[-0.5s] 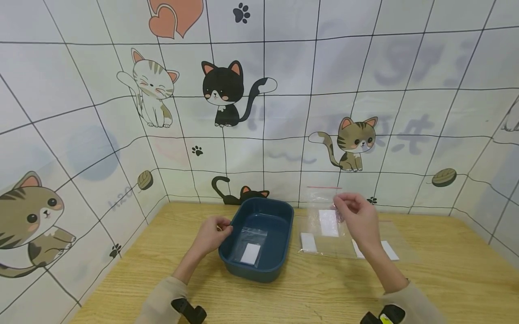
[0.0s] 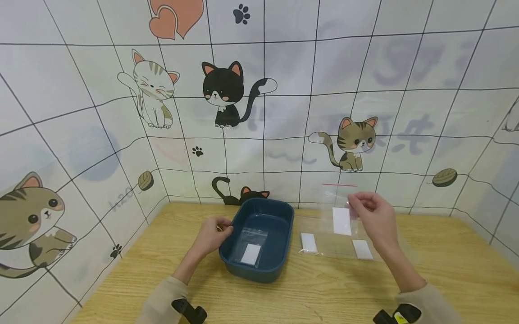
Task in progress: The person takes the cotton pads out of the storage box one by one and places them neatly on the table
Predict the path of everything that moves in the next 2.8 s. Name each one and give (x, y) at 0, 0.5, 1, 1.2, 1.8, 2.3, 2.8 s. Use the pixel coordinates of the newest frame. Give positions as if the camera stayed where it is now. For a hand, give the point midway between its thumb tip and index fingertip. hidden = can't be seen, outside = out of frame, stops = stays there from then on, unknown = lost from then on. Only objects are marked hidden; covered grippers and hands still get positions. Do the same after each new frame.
clear zip bag with white cotton pad: (339, 212) (353, 210) (366, 207) (372, 205) (394, 208) (410, 215) (427, 225)
right hand: (355, 198) (369, 196) (383, 194) (390, 195) (412, 199) (428, 205) (447, 217)

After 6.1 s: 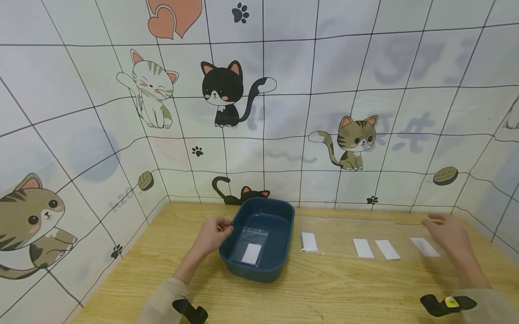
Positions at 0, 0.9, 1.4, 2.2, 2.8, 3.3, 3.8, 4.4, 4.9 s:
right hand: (433, 218) (396, 202) (373, 200) (344, 201) (319, 205) (299, 206) (285, 212) (274, 218) (267, 224)

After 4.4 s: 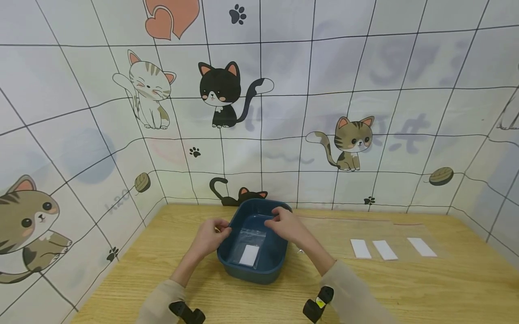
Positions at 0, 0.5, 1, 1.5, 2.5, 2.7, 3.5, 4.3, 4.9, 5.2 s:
clear zip bag with white cotton pad: (250, 249) (250, 249) (250, 249) (248, 250) (244, 248) (243, 249) (244, 240) (249, 231) (254, 219) (256, 214)
right hand: (272, 218) (265, 224) (260, 238) (261, 236) (256, 240) (254, 242) (252, 234) (258, 223) (263, 216) (267, 212)

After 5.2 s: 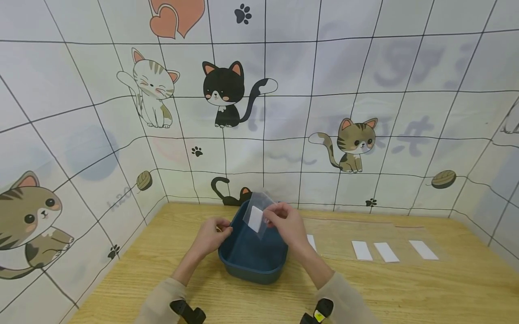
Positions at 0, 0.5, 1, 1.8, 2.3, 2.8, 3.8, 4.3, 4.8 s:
clear zip bag with white cotton pad: (258, 214) (262, 216) (270, 218) (291, 221) (311, 229) (322, 242) (324, 276) (327, 279) (328, 281)
right hand: (269, 212) (276, 210) (285, 210) (305, 214) (324, 220) (335, 231) (334, 263) (338, 270) (341, 274)

